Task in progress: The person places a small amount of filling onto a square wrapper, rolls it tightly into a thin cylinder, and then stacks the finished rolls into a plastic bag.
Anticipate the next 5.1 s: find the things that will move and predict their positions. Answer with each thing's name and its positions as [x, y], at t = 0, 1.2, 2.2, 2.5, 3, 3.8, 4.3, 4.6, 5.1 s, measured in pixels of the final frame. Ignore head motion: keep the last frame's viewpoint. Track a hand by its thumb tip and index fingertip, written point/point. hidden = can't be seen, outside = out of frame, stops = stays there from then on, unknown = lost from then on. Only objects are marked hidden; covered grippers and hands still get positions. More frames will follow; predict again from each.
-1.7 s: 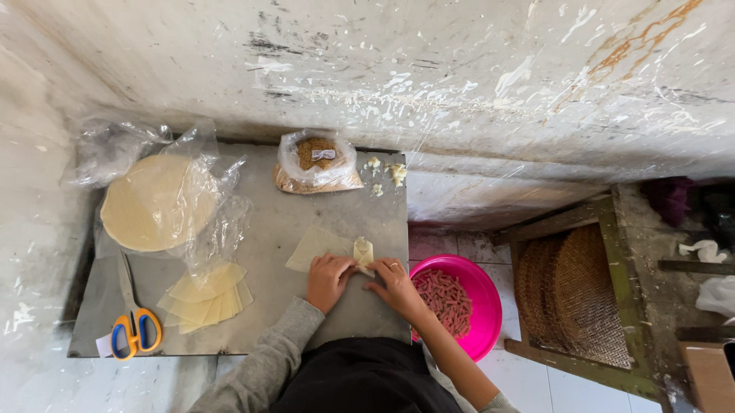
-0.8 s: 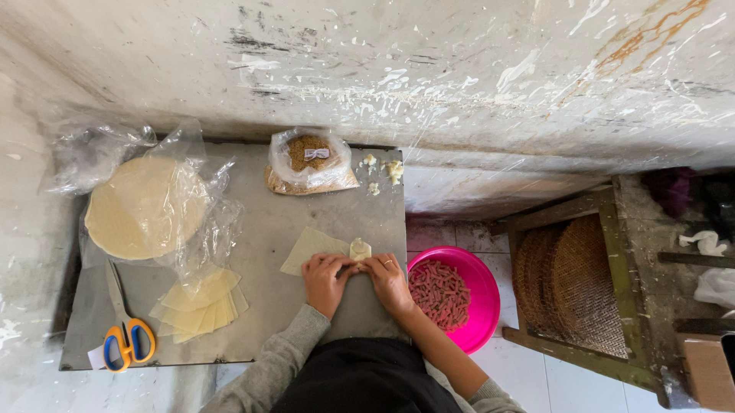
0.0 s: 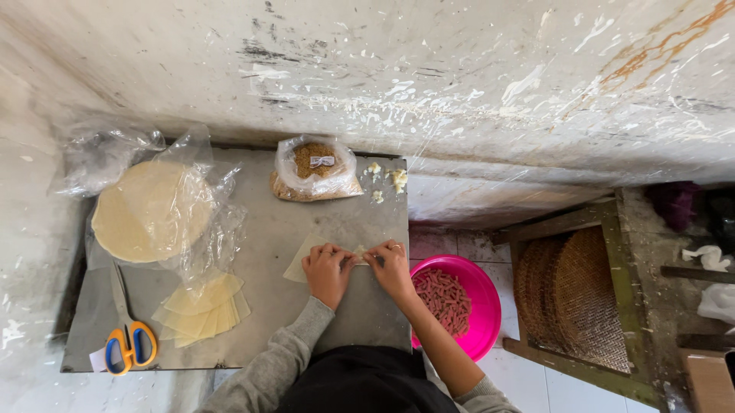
thin pastry wrapper for a roll: [361, 259] [359, 244] [477, 313] hidden hidden hidden hidden hidden hidden
thin pastry wrapper for a roll: [308, 256] [328, 256] [382, 245] [369, 257] [370, 252] [363, 254] [362, 254] [357, 256] [365, 258]
left hand: [357, 260]/[350, 257] [326, 240]/[316, 231] [369, 256]/[363, 239] [347, 266]/[335, 247] [345, 262]/[338, 249] stops
right hand: [368, 257]/[370, 251] [366, 252]/[362, 243] [476, 283]/[478, 272] [402, 221]/[390, 203] [401, 215]/[383, 202] [390, 244]/[369, 228] [391, 251]/[370, 229] [378, 255]/[367, 227] [399, 253]/[367, 230]

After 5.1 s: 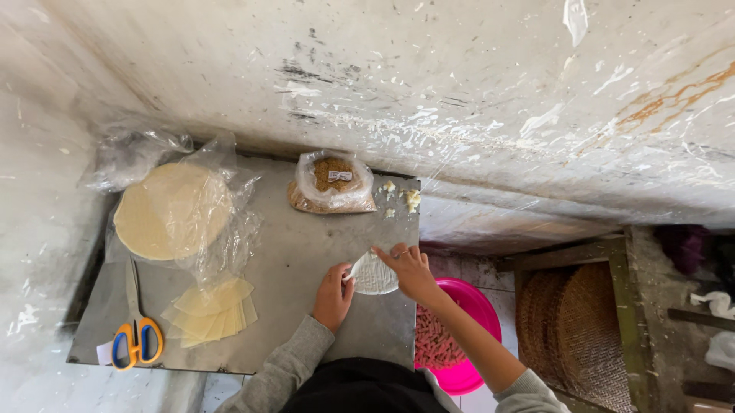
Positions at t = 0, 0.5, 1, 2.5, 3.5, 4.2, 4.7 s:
small white printed scoop: [340, 176] [340, 176] [340, 176] [340, 176] hidden [339, 160] [341, 172]
right hand: [406, 272]/[377, 247] [400, 268]/[382, 247] [386, 275]/[372, 249] [407, 217]/[392, 204] [340, 164]/[340, 161] [354, 161]/[351, 158] [344, 168]/[340, 170]

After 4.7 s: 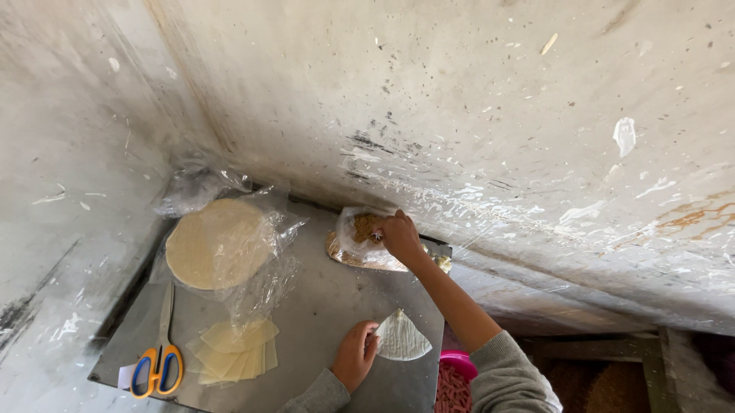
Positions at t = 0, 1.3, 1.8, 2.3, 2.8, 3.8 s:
thin pastry wrapper for a roll: [401, 337] [391, 333] [387, 331] [391, 334] stops
small white printed scoop: [377, 234] [393, 317] [394, 338] [401, 331] [400, 329] [392, 251]
right hand: [380, 231]/[376, 232] [402, 318]/[401, 315] [409, 350]/[398, 335] [412, 335]/[411, 327] [413, 326]/[406, 324] [392, 258]/[395, 239]

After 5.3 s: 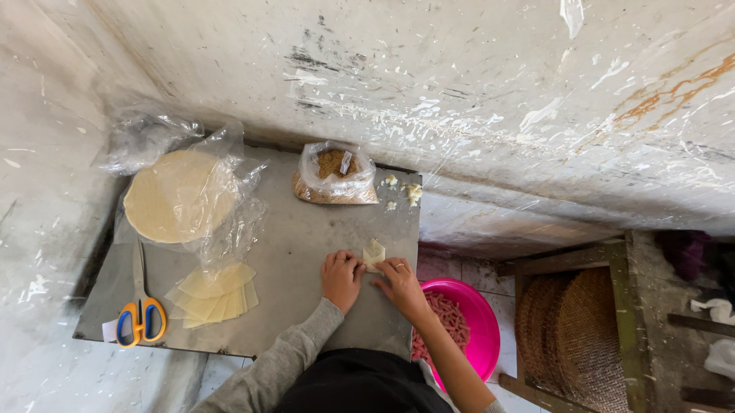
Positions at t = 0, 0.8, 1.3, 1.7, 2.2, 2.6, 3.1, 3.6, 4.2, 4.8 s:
thin pastry wrapper for a roll: [373, 257] [376, 257] [378, 255] [376, 254] [377, 249] [375, 248] [372, 243] [399, 292] hidden hidden
stack of wedge-shaped wrappers: [214, 294] [214, 294] [214, 294] [214, 294] [214, 294] [214, 294] [214, 294] [214, 294] [214, 294] [242, 282]
left hand: [364, 267]/[359, 264] [369, 272]/[366, 264] [369, 261]/[369, 258] [368, 250]/[362, 250] [371, 248]/[369, 246] [369, 250]/[371, 247] [364, 242]/[368, 240] [355, 268]/[339, 249] [233, 278]/[210, 268] [251, 288]/[242, 275]
right hand: [375, 281]/[377, 264] [379, 271]/[380, 264] [385, 263]/[385, 258] [383, 251]/[388, 245] [388, 250]/[386, 245] [389, 256]/[383, 247] [390, 255]/[379, 238] [409, 294]/[414, 281] [436, 273]/[434, 266] [303, 280]/[314, 271]

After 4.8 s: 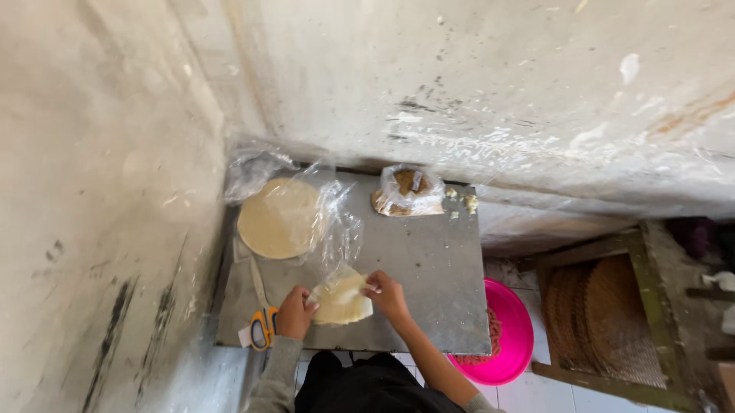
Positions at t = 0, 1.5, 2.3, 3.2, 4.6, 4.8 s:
stack of wedge-shaped wrappers: [340, 298] [382, 288] [374, 294] [365, 281] hidden [388, 280]
single wedge-shaped wrapper: hidden hidden hidden hidden [387, 286] [403, 278]
single wedge-shaped wrapper: hidden hidden hidden hidden [366, 267] [349, 261]
left hand: [316, 305]/[306, 295] [392, 268]/[393, 267] [356, 292]/[348, 285] [336, 270]/[335, 267] [362, 275]/[360, 261] [341, 262]/[341, 244]
right hand: [363, 292]/[370, 282] [414, 266]/[414, 250] [415, 254]/[422, 244] [413, 260]/[412, 257] [402, 284]/[397, 278] [417, 276]/[415, 265]

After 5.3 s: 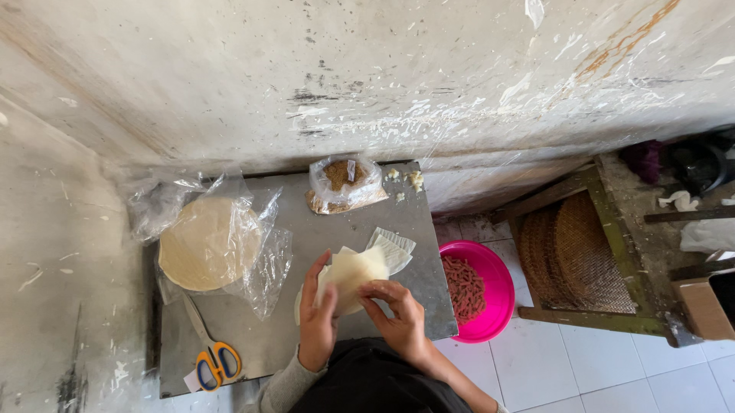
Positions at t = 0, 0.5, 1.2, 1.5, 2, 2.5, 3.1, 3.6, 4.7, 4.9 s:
single wedge-shaped wrapper: [359, 275] [364, 299] [381, 266] [384, 264] [392, 267] hidden hidden hidden hidden hidden
single wedge-shaped wrapper: [333, 279] [336, 298] [336, 286] [339, 283] [360, 292] [381, 280] [382, 274] [386, 271] hidden hidden
single wedge-shaped wrapper: hidden hidden hidden hidden hidden hidden [318, 298] [330, 282] [374, 284] [374, 284]
left hand: [333, 288]/[326, 257] [348, 301]/[338, 268] [319, 281]/[329, 270] [321, 280]/[332, 274] [380, 315]/[373, 284] [313, 295]/[303, 284] [309, 289]/[305, 286] [323, 293]/[319, 278] [311, 283]/[304, 284] [315, 283]/[308, 280]
right hand: [364, 302]/[374, 287] [381, 285]/[376, 270] [394, 264]/[397, 258] [394, 268]/[403, 255] [385, 285]/[370, 282] [387, 274]/[392, 263] [391, 270]/[395, 259] [363, 293]/[359, 285] [381, 284]/[391, 269] [382, 284]/[389, 268]

